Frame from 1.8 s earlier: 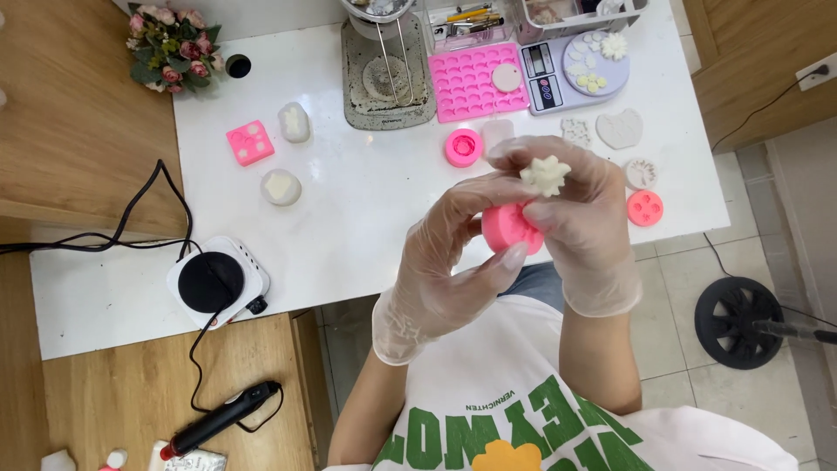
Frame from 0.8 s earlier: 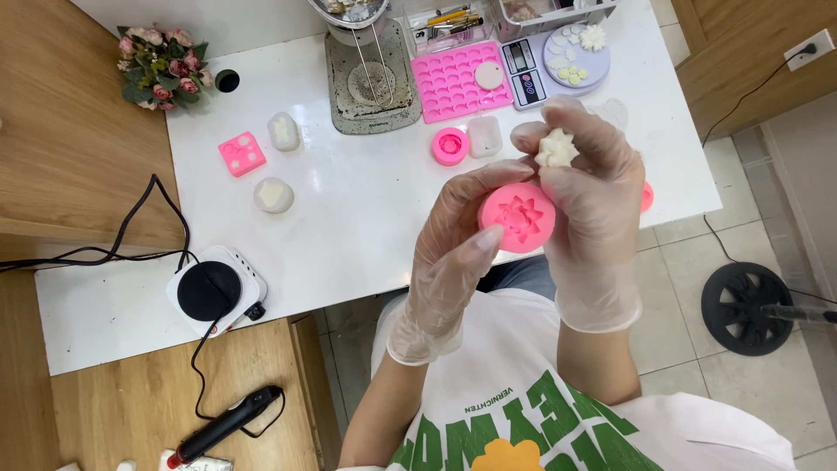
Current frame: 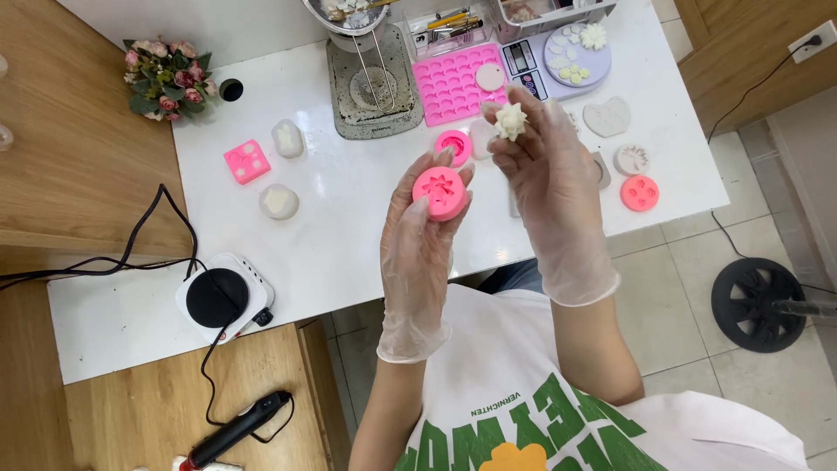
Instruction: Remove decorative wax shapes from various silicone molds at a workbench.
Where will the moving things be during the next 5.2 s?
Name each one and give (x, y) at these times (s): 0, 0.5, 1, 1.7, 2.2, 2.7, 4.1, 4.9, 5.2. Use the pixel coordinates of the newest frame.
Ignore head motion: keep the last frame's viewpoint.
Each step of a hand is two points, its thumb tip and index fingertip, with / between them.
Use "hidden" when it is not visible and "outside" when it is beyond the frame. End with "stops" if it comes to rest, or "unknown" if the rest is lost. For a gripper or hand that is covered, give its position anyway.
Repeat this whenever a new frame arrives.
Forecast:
round pink flower mold: (439, 192) (427, 190) (425, 190) (423, 192) (389, 187) (367, 185) stops
white wax flower: (510, 122) (486, 117) (482, 128) (497, 124) outside outside hidden hidden hidden
left hand: (426, 200)/(428, 152) (414, 195)/(420, 156) (410, 195)/(417, 157) (409, 195)/(415, 160) (378, 193)/(380, 162) (356, 189)/(357, 163) (346, 190)/(349, 163) (353, 188)/(355, 163) (354, 189)/(354, 162)
right hand: (553, 108)/(513, 90) (541, 124)/(504, 113) (518, 134)/(489, 106) (524, 124)/(505, 93) outside outside outside outside outside

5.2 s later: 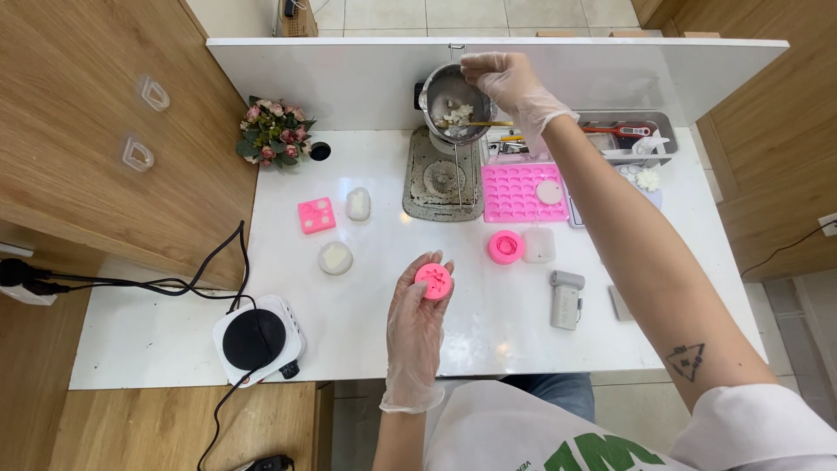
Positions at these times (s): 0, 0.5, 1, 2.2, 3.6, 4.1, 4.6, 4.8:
round pink flower mold: (433, 280) (432, 258) (467, 236) (492, 134) (481, 103) (466, 91) (470, 90) (473, 98)
left hand: (424, 285)/(426, 258) (455, 280)/(430, 231) (492, 255)/(457, 199) (484, 125)/(494, 117) (480, 108)/(486, 88) (463, 108)/(471, 70) (455, 110)/(470, 72) (458, 115)/(471, 80)
right hand: (469, 79)/(461, 60) (483, 116)/(474, 98) (483, 206)/(477, 190) (505, 135)/(500, 133) (490, 108)/(486, 93) (473, 100)/(472, 79) (477, 98)/(479, 78) (478, 106)/(480, 87)

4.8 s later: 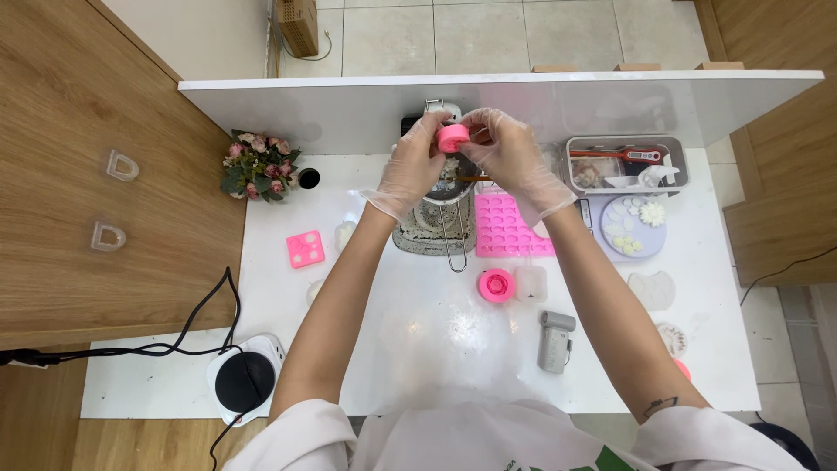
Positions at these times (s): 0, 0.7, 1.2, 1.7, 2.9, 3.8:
round pink flower mold: (452, 137) (462, 144) (464, 161) (463, 153) (447, 125) (450, 123)
left hand: (437, 152)/(452, 115) (456, 156)/(444, 123) (450, 161)/(452, 138) (455, 162)/(454, 138) (434, 122)/(437, 106) (441, 126)/(436, 103)
right hand: (457, 149)/(460, 127) (460, 156)/(461, 120) (473, 175)/(470, 143) (469, 164)/(471, 137) (446, 134)/(453, 116) (446, 126)/(451, 95)

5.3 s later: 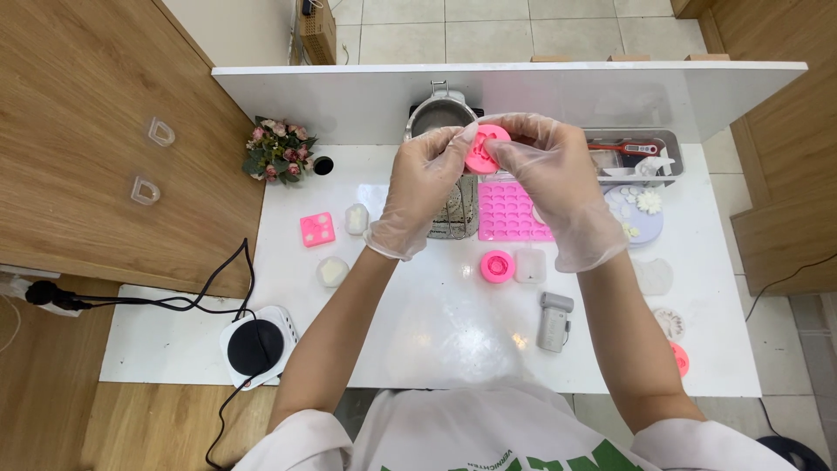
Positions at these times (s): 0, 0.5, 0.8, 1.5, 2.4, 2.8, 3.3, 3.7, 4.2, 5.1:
round pink flower mold: (487, 149) (482, 143) (481, 144) (444, 109) (446, 107) (449, 105) (452, 109) (455, 111) (450, 115) (447, 114)
left hand: (467, 132)/(478, 135) (461, 131)/(477, 135) (463, 129)/(476, 135) (439, 93)/(436, 107) (440, 95)/(435, 107) (447, 95)/(440, 106) (451, 99)/(446, 106) (453, 99)/(449, 106) (446, 98)/(446, 103) (449, 119)/(448, 101)
right hand: (483, 149)/(482, 124) (475, 140)/(471, 118) (465, 146)/(475, 117) (505, 124)/(491, 105) (453, 107)/(450, 91) (455, 114)/(456, 92) (452, 116)/(459, 97) (458, 120)/(461, 101) (453, 126)/(459, 101) (454, 123)/(458, 108)

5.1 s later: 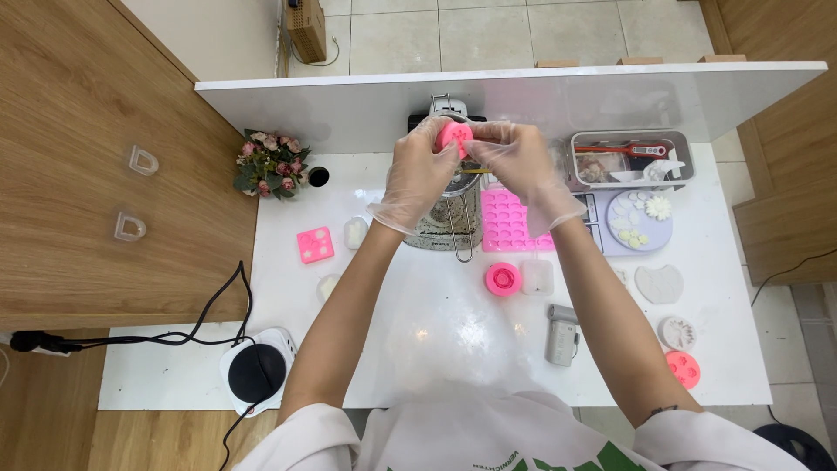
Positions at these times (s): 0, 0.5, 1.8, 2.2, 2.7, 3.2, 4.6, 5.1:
round pink flower mold: (455, 139) (452, 137) (437, 125) (463, 129) (453, 133) (451, 133) (640, 378) (648, 377)
left hand: (457, 146)/(456, 125) (454, 143)/(450, 117) (439, 134)/(424, 106) (438, 139)/(433, 97) (444, 129)/(455, 133) (405, 147)/(406, 137) (407, 329)/(410, 321) (344, 305)/(321, 299)
right hand: (463, 148)/(466, 131) (456, 150)/(454, 132) (477, 142)/(474, 124) (442, 143)/(453, 113) (453, 154)/(430, 120) (445, 140)/(448, 116) (631, 393)/(655, 386) (660, 391)/(679, 386)

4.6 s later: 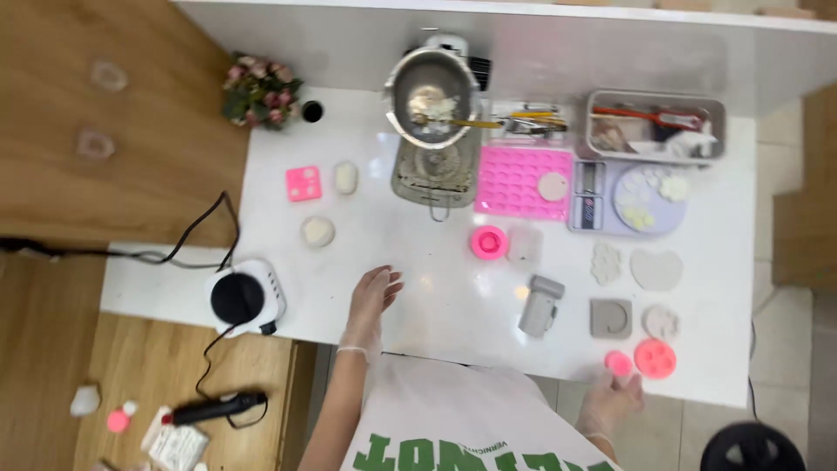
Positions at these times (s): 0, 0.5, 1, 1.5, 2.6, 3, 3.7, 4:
square pink mold: (303, 183) (303, 183) (305, 183) (259, 167) (348, 283) (346, 289) stops
round translucent mold with wax: (316, 232) (316, 232) (316, 232) (316, 232) (316, 232) (323, 229) (419, 449) outside
left hand: (381, 277)/(389, 270) (328, 243)/(307, 233) (332, 196)/(294, 182) (281, 173)/(254, 171) (365, 294)/(333, 264) (345, 235)/(308, 224) outside/(396, 387) outside
right hand: (603, 376)/(630, 373) (634, 379)/(655, 379) unknown

